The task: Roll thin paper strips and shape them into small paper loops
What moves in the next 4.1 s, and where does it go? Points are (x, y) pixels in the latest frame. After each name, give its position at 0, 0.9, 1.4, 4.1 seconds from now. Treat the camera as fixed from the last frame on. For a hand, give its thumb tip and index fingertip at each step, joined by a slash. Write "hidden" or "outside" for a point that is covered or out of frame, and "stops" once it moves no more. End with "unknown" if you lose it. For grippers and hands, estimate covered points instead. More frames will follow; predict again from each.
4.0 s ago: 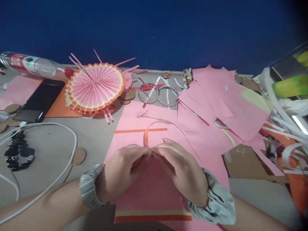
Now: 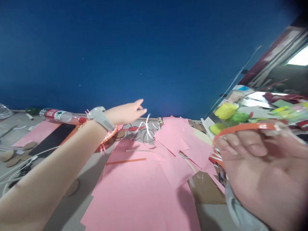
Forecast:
thin orange paper strip: (245, 126) (156, 191) (145, 190) hidden
pink sheet with yellow and orange border: (152, 209) (152, 209) (152, 209) (164, 221)
white tape backing strip: (148, 126) (138, 132) stops
left hand: (156, 104)/(158, 102) (160, 189)/(157, 207) (146, 171)/(152, 188) outside/(152, 220)
right hand: (279, 125)/(271, 140) (164, 191)/(163, 180) (162, 181)/(171, 197) unknown

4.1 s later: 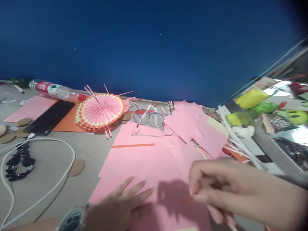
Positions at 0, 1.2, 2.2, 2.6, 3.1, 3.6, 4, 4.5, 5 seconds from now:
pink sheet with yellow and orange border: (176, 205) (169, 201) stops
left hand: (147, 214)/(162, 203) (153, 217)/(155, 188) (152, 206)/(155, 186) (152, 207)/(155, 187) (151, 207)/(155, 187) (150, 217)/(149, 174) (151, 214)/(149, 173) (145, 197)/(149, 170) (145, 194)/(148, 170)

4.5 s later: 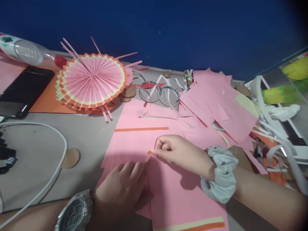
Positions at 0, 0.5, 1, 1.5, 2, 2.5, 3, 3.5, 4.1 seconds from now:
left hand: (156, 185)/(159, 157) (156, 183)/(158, 158) (157, 182)/(158, 157) (158, 182)/(158, 158) (157, 182)/(158, 157) (159, 185)/(158, 158) (155, 177)/(156, 156) (151, 172)/(157, 154) (149, 173)/(158, 153)

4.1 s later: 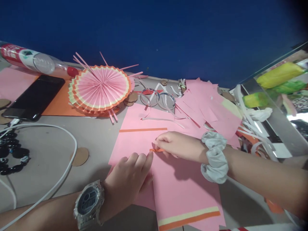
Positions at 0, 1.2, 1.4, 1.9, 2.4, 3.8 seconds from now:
left hand: (153, 169)/(160, 151) (156, 170)/(162, 153) (155, 171)/(162, 152) (156, 172)/(160, 150) stops
right hand: (166, 140)/(169, 151) (165, 144)/(170, 149) (166, 144)/(171, 149) (166, 144)/(171, 149) (164, 144)/(169, 150) (167, 147)/(174, 151)

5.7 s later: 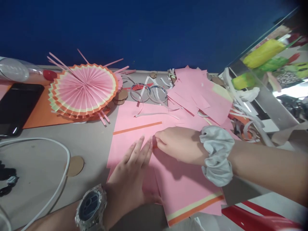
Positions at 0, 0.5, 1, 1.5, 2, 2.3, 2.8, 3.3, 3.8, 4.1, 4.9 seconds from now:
thin orange paper strip: (155, 146) (156, 146) (158, 146) (165, 146) (167, 145) (163, 149) (166, 147) (166, 146) (167, 143) (160, 139) (167, 141)
pink sheet with yellow and orange border: (185, 175) (185, 175) (185, 175) (185, 175) (185, 175) (185, 175) (185, 175) (185, 175) (184, 169) (173, 167) (173, 169)
left hand: (174, 194)/(161, 141) (174, 193)/(162, 142) (173, 193)/(162, 142) (173, 189)/(162, 143) (169, 182)/(162, 142) (169, 184)/(162, 143) (171, 182)/(162, 142) (169, 183)/(162, 142) (168, 175)/(165, 141) (172, 187)/(173, 152) (173, 189)/(169, 148)

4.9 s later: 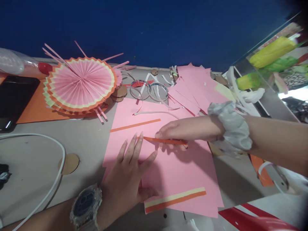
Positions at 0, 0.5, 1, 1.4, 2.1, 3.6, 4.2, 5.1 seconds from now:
thin orange paper strip: (165, 141) (165, 141) (170, 145) (169, 149) hidden (163, 141) (164, 146) (163, 140)
right hand: (163, 133)/(171, 147) (168, 136)/(174, 147) (173, 138)/(177, 152) (178, 131)/(175, 141) unknown

